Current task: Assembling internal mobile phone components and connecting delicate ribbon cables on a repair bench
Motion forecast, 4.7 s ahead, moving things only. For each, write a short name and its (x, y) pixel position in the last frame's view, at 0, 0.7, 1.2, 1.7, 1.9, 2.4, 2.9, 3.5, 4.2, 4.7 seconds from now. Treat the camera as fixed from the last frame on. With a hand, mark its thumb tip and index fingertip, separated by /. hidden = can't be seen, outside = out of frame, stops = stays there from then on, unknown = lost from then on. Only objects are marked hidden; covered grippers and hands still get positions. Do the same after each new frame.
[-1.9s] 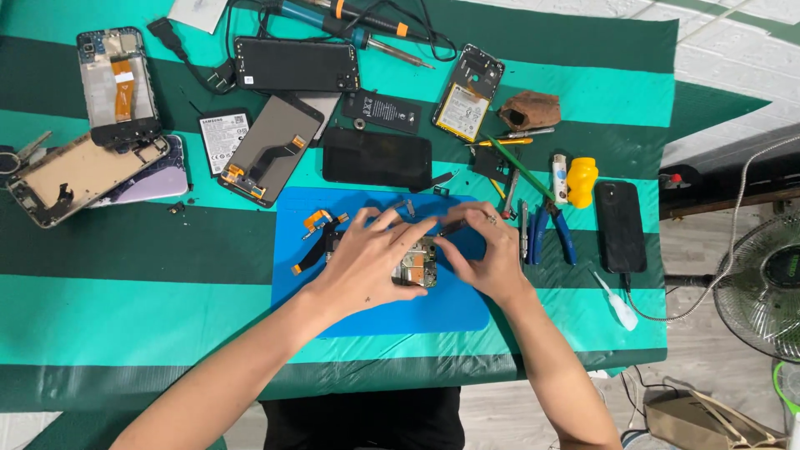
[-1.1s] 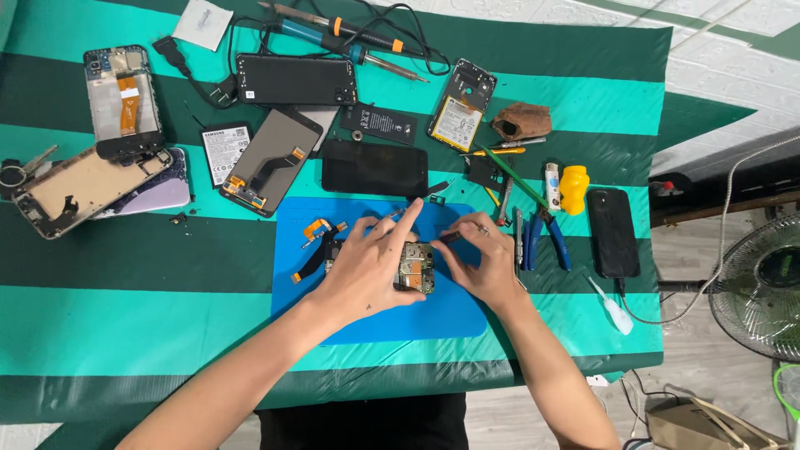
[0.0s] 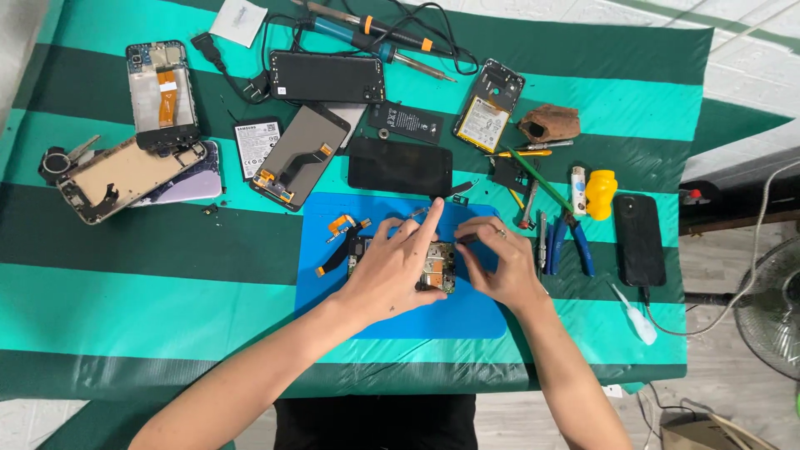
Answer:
black precision screwdriver: (470, 238) (472, 238) (474, 235) (475, 240) (475, 239) (501, 229) (510, 232) (510, 237) (511, 241) (512, 245)
left hand: (443, 295)/(441, 202) (429, 307)/(447, 203) (344, 200)/(352, 190) (342, 202)/(349, 202) (345, 197)/(350, 199) (371, 203)/(366, 201) (441, 259)/(447, 255) (455, 265)/(464, 254) (457, 265)/(460, 244) (454, 267)/(455, 243)
right hand: (458, 243)/(469, 224) (461, 238)/(478, 224) (464, 239)/(482, 220) (460, 238)/(484, 227) (459, 238)/(483, 225) (483, 232)/(526, 206) (486, 240)/(544, 204) (493, 243)/(557, 213) (490, 246)/(559, 217) (487, 250)/(559, 229)

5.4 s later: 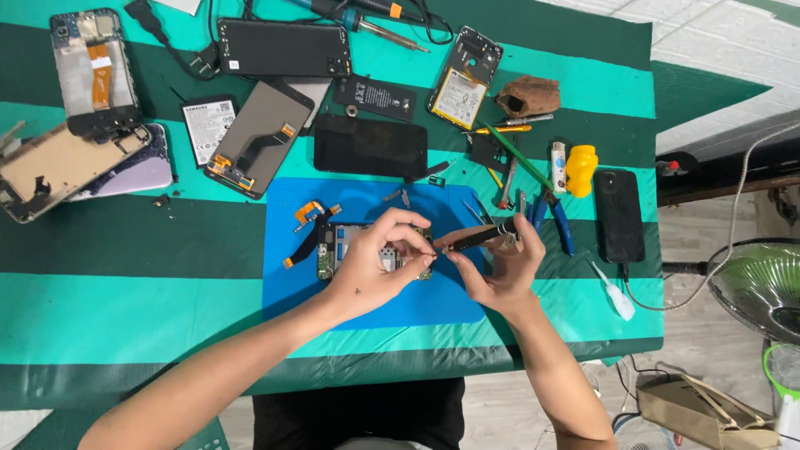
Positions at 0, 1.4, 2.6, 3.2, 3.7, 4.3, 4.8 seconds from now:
black precision screwdriver: (479, 238) (458, 272) (455, 278) (452, 276) stops
left hand: (428, 257)/(431, 228) (409, 275)/(453, 240) (387, 242)/(421, 210) (417, 283)/(417, 264) stops
right hand: (444, 256)/(516, 211) (442, 280)/(468, 256) (438, 283)/(457, 274) (439, 283)/(463, 269) (442, 282)/(460, 268) (431, 285)/(455, 274) (437, 285)/(452, 276)

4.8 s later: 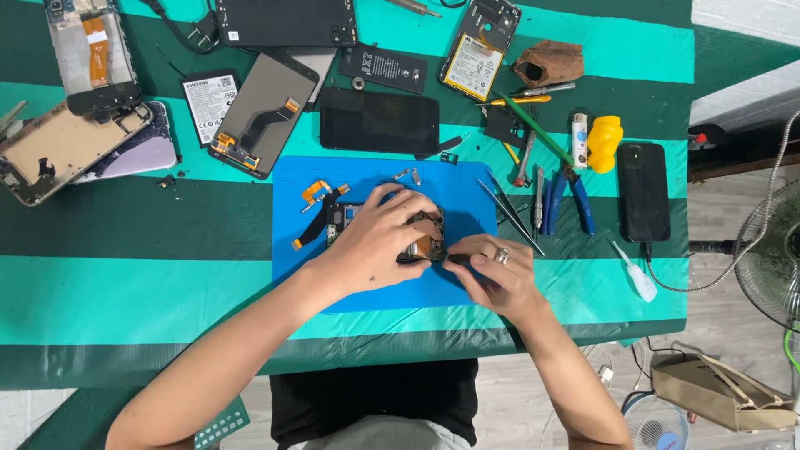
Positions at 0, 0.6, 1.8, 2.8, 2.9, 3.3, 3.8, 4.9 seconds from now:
black precision screwdriver: (460, 259) (460, 261) (461, 258) (462, 261) (461, 260) (462, 261) (462, 262) (487, 195)
left hand: (427, 259)/(422, 241) (426, 261)/(425, 240) (428, 261)/(423, 240) (427, 262)/(421, 241) (425, 267)/(426, 241) (416, 264)/(423, 235) (415, 264)/(421, 232) (338, 195)/(337, 180)
right hand: (449, 264)/(465, 254) (441, 268)/(459, 257) (444, 269)/(468, 250) (451, 267)/(464, 258) (445, 272)/(460, 256) (451, 266)/(465, 255) (450, 265)/(464, 253) (487, 192)/(461, 160)

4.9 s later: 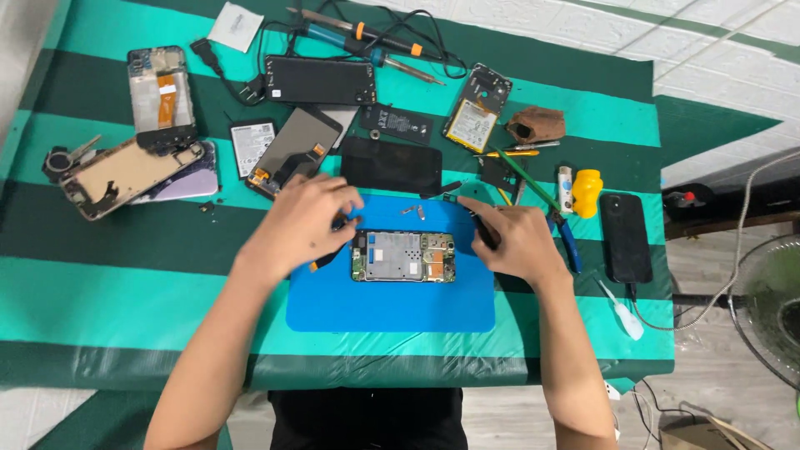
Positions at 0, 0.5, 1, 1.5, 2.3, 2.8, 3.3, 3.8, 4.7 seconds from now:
black ribbon cable with orange ends: (329, 255) (329, 255) (331, 252) (330, 252) (350, 226) (376, 227) (383, 235) (372, 210) (370, 230)
left hand: (354, 224)/(354, 211) (339, 229)/(342, 218) (338, 237)/(337, 227) (355, 220)/(350, 218) (358, 218)/(358, 221) (389, 200)/(391, 186) (416, 248)/(418, 224) (386, 210)/(398, 200) (408, 234)/(401, 235)
right hand: (483, 227)/(462, 199) (470, 242)/(453, 209) (466, 231)/(463, 231) (464, 229)/(464, 230) (467, 223)/(466, 224) (454, 219)/(450, 213) (423, 251)/(416, 230) (431, 283)/(431, 237) (430, 273)/(427, 209)

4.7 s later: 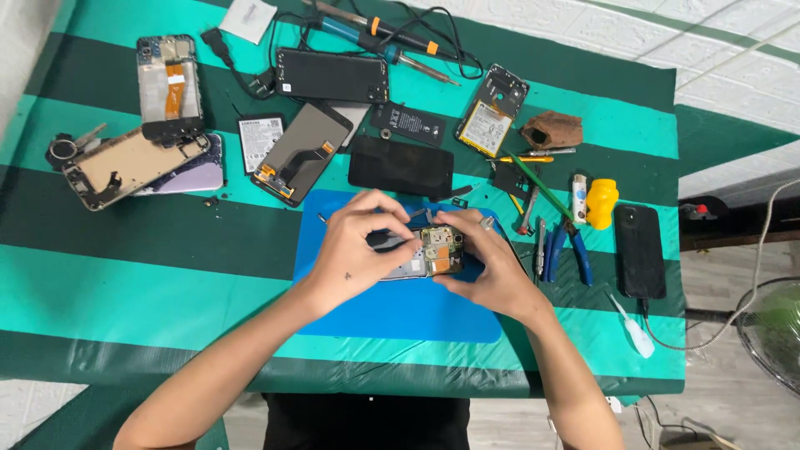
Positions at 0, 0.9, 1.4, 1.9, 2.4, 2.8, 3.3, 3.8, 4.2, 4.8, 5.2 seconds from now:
open phone chassis with circuit board: (412, 255) (410, 254) (412, 255) (418, 255) (421, 261) (423, 259) (424, 259) (432, 254) (439, 256) (535, 181) (565, 181)
black ribbon cable with orange ends: (378, 235) (377, 239) (380, 242) (391, 246) (402, 261) (396, 254) (401, 257) (417, 245) (432, 251) (528, 167) (562, 170)
left hand: (416, 240)/(409, 241) (411, 240)/(408, 244) (414, 239)/(411, 248) (419, 243)/(414, 261) (425, 251)/(416, 267) (427, 246)/(420, 250) (433, 251)/(424, 255) (419, 249)/(428, 222) (395, 206)/(416, 197) (363, 186)/(361, 191) (366, 192)/(374, 193)
right hand: (437, 281)/(436, 215) (436, 274)/(430, 224) (428, 273)/(435, 228) (434, 257)/(433, 242) (438, 258)/(437, 246) (440, 258)/(439, 231) (442, 254)/(448, 241) (456, 245)/(468, 222) (463, 245)/(479, 213) (568, 184)/(586, 179) (600, 185)/(624, 181)

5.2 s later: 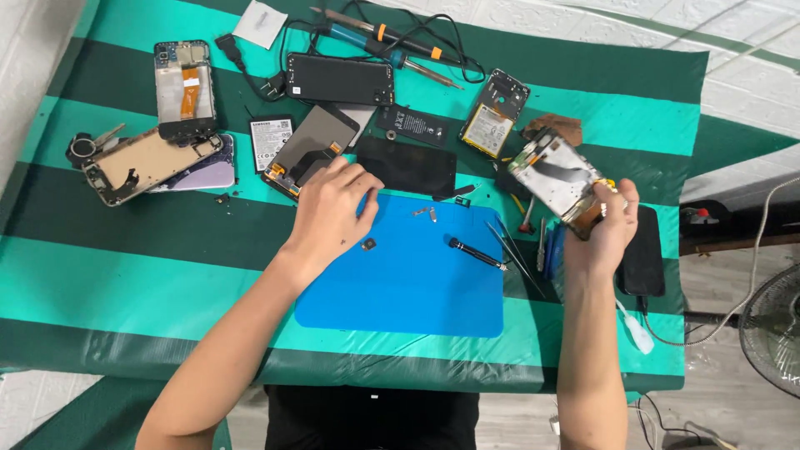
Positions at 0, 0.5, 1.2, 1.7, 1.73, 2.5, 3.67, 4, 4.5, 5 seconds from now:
open phone chassis with circuit board: (564, 181) (481, 244) (454, 233) (487, 204) (487, 204) (496, 209) (492, 220) (490, 223) (474, 214) (459, 223)
black ribbon cable with orange ends: (561, 171) (471, 241) (442, 238) (474, 209) (475, 209) (485, 214) (478, 227) (475, 233) (465, 218) (448, 233)
phone display panel with flex cable: (312, 149) (312, 149) (312, 149) (313, 146) (314, 146) (379, 166) (429, 221) (431, 225) (433, 220) (438, 196)
left hand: (371, 189)/(379, 190) (403, 209)/(412, 201) (405, 208)/(402, 210) (319, 181)/(287, 125) (320, 181)/(285, 125) (383, 185)/(379, 162) (428, 244)/(431, 243) (428, 248)/(431, 247) (413, 234)/(438, 209) (411, 228)/(443, 205)
right hand: (599, 185)/(621, 182) (498, 222)/(506, 189) (479, 228)/(479, 211) (515, 203)/(515, 186) (516, 203)/(517, 187) (536, 213)/(537, 192) (522, 223)/(528, 193) (518, 222)/(522, 194) (507, 213)/(516, 195) (490, 224)/(499, 201)

